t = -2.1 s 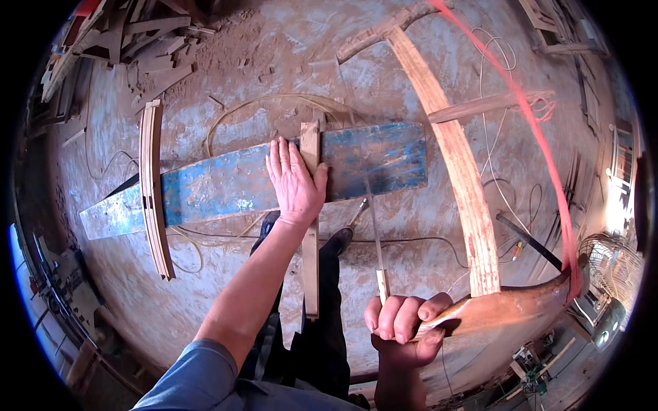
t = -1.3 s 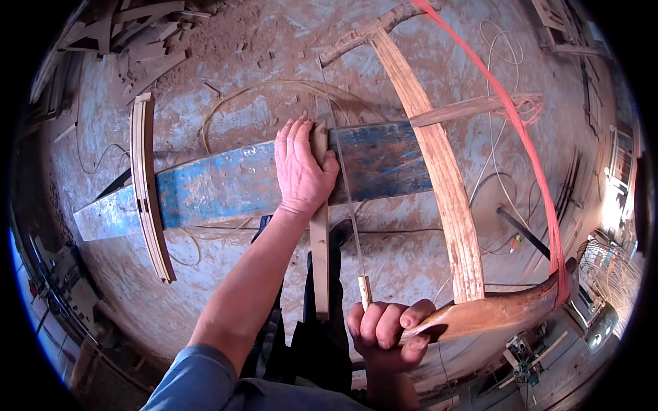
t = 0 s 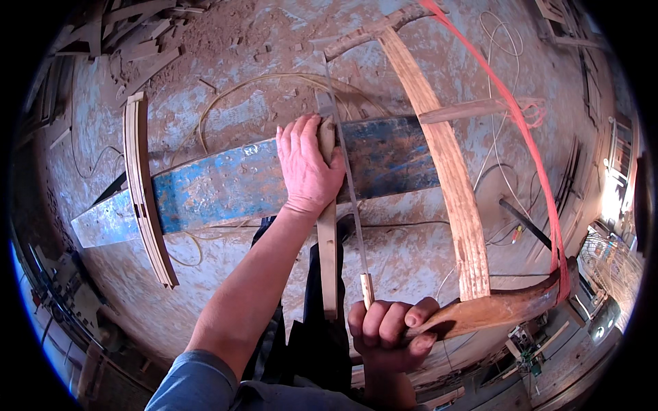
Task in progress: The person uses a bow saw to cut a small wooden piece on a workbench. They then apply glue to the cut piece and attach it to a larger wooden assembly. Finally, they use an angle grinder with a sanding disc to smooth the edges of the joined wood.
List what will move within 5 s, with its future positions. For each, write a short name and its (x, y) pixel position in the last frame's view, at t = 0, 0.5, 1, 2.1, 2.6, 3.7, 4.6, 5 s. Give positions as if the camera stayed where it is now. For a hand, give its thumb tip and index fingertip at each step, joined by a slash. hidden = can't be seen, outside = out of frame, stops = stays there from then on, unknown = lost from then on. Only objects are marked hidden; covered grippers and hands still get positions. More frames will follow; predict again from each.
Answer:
wooden bow saw with red cord: (446, 159) (444, 155) (443, 157) (436, 181) (432, 168) (429, 177) (427, 170) (420, 171)
left hand: (332, 151)/(316, 115) (334, 151)/(319, 116) (335, 152)/(326, 115) (330, 151)/(322, 115) (328, 150)/(321, 115) (332, 152)/(292, 113) stops
right hand: (438, 318)/(411, 322) (436, 316)/(411, 320) (428, 319)/(410, 320) (400, 351)/(393, 328) (391, 316)/(387, 302) (389, 335)/(376, 322) (386, 313)/(372, 312) (367, 293)/(360, 294)

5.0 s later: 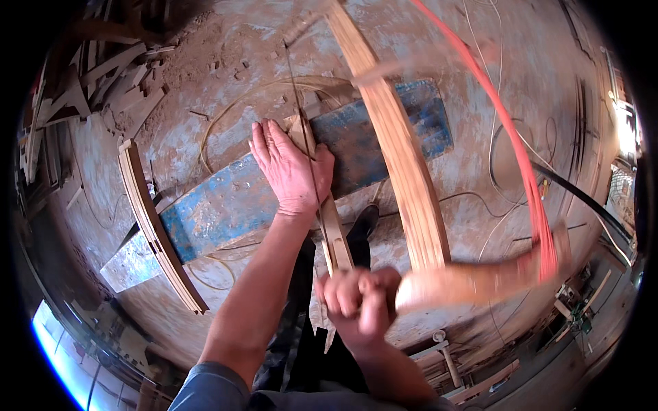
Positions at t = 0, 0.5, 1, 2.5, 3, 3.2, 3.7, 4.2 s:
wooden bow saw with red cord: (399, 144) (384, 129) (385, 150) (396, 122) (398, 120) (460, 125) (552, 150) (544, 150)
wooden rail with notched ends: (329, 221) (326, 216) (327, 218) (324, 212) (324, 212) (323, 216) (327, 220) (312, 215)
left hand: (318, 149)/(270, 121) (314, 150)/(266, 122) (312, 149)/(265, 123) (309, 151)/(266, 122) (309, 150)/(265, 123) (308, 151)/(264, 124) (322, 146)/(263, 126) (312, 162)/(296, 145)
right hand: (369, 289)/(362, 292) (353, 260)/(345, 283) (343, 282)/(338, 303) (395, 240)/(370, 241) (414, 230)/(389, 233) (463, 224)/(446, 227) (511, 302)/(496, 283) (516, 315)/(498, 310)

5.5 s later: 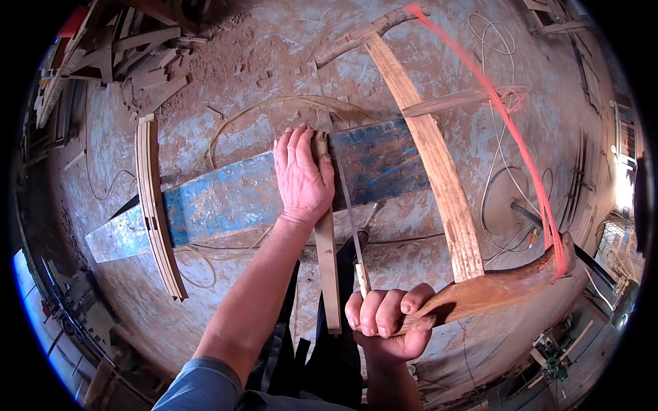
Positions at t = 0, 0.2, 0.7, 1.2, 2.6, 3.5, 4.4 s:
wooden bow saw with red cord: (436, 162) (428, 157) (423, 154) (415, 170) (400, 142) (401, 159) (395, 151)
right hand: (436, 317)/(409, 308) (430, 313)/(402, 306) (422, 312)/(398, 306) (391, 323)/(377, 306) (358, 252)/(357, 259) (351, 275)/(358, 280) (349, 249)/(345, 262)

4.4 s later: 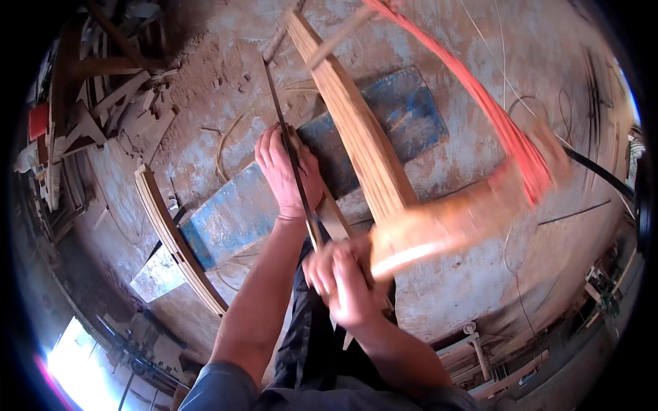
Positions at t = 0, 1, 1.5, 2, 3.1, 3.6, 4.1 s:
wooden bow saw with red cord: (360, 128) (353, 123) (364, 130) (343, 105) (370, 105) (364, 100) (545, 126)
wooden rail with notched ends: (335, 222) (335, 220) (337, 221) (330, 201) (330, 201) (295, 141) (341, 226)
left hand: (301, 150)/(280, 125) (297, 148)/(276, 123) (300, 148)/(277, 123) (300, 148)/(276, 124) (309, 155)/(264, 125) (309, 154)/(265, 126) (305, 150)/(239, 151)
right hand: (335, 251)/(335, 264) (325, 248)/(331, 260) (335, 258)/(337, 262) (305, 208)/(309, 226) (390, 198)/(366, 208) (376, 176)/(350, 198) (504, 205)/(501, 213)

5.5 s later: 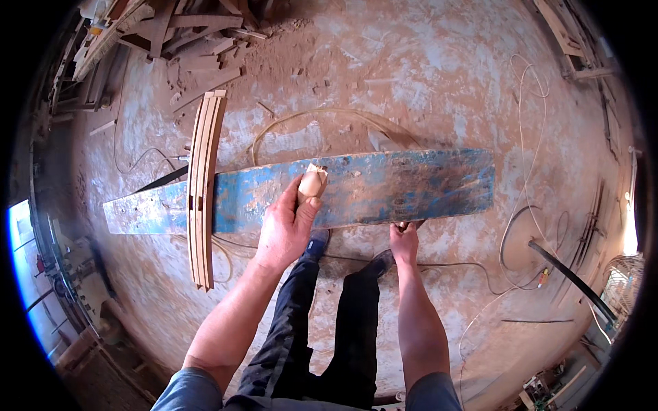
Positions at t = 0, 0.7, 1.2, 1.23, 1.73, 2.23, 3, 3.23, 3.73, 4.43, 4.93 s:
wooden bow saw with red cord: (405, 224) (390, 264) hidden hidden hidden hidden hidden hidden hidden hidden hidden
wooden rail with notched ends: (311, 187) (282, 288) (225, 402) (223, 404) (144, 363) (126, 344) (112, 284) (80, 254) (70, 227) (74, 230) (82, 232)
left hand: (317, 198)/(303, 178) (285, 310)/(277, 281) (250, 386)/(234, 372) (244, 388)/(229, 374) (144, 370)/(144, 359) (120, 339)/(130, 343) (108, 279)/(115, 285) (78, 254)/(83, 258) (68, 227)/(72, 229) (73, 227)/(76, 230) (81, 228)/(83, 232)
right hand: (393, 222)/(401, 225) (336, 301)/(341, 285) (253, 363)/(256, 356) (248, 365)/(251, 358) (171, 310)/(173, 304) (160, 253)/(164, 250) (80, 181)/(82, 183) (75, 184)/(77, 185) (68, 192)/(71, 190) (78, 203)/(80, 202) (91, 214)/(92, 215)

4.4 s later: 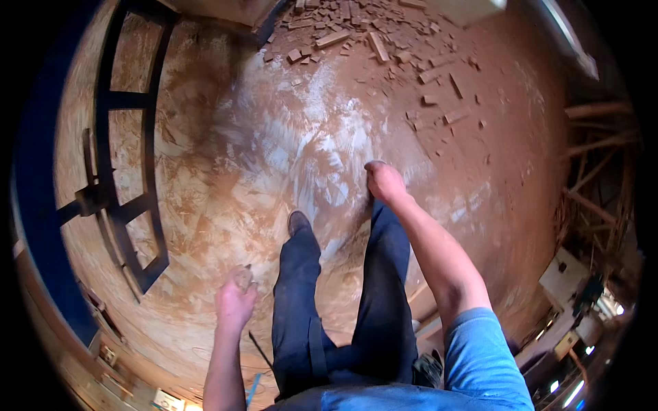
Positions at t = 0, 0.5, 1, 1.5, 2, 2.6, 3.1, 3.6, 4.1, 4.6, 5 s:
wooden rail with notched ends: (242, 279) (249, 169) (238, 148) (240, 145) (306, 195) (379, 320) (360, 354) (369, 339) (372, 329) (379, 323) (381, 321)
small triangular wood piece: hidden hidden (299, 66) (309, 88) (355, 169) (425, 311) (376, 343) (383, 324) (384, 318) (394, 307) (399, 304)
left hand: (254, 284)/(243, 268) (263, 172)/(248, 159) (254, 149)/(240, 139) (253, 150)/(241, 143) (321, 209)/(290, 197) (399, 342)/(353, 322) (387, 364)/(335, 358) (388, 352)/(346, 349) (390, 340)/(355, 335) (399, 332)/(352, 328) (407, 330)/(353, 325)
right hand: (368, 172)/(366, 170) (329, 89)/(328, 85) (309, 67)/(303, 61) (308, 85)/(306, 83) (363, 164)/(345, 151) (436, 318)/(412, 295) (386, 349)/(373, 330) (391, 328)/(378, 312) (395, 318)/(383, 307) (403, 311)/(386, 296) (409, 306)/(392, 296)

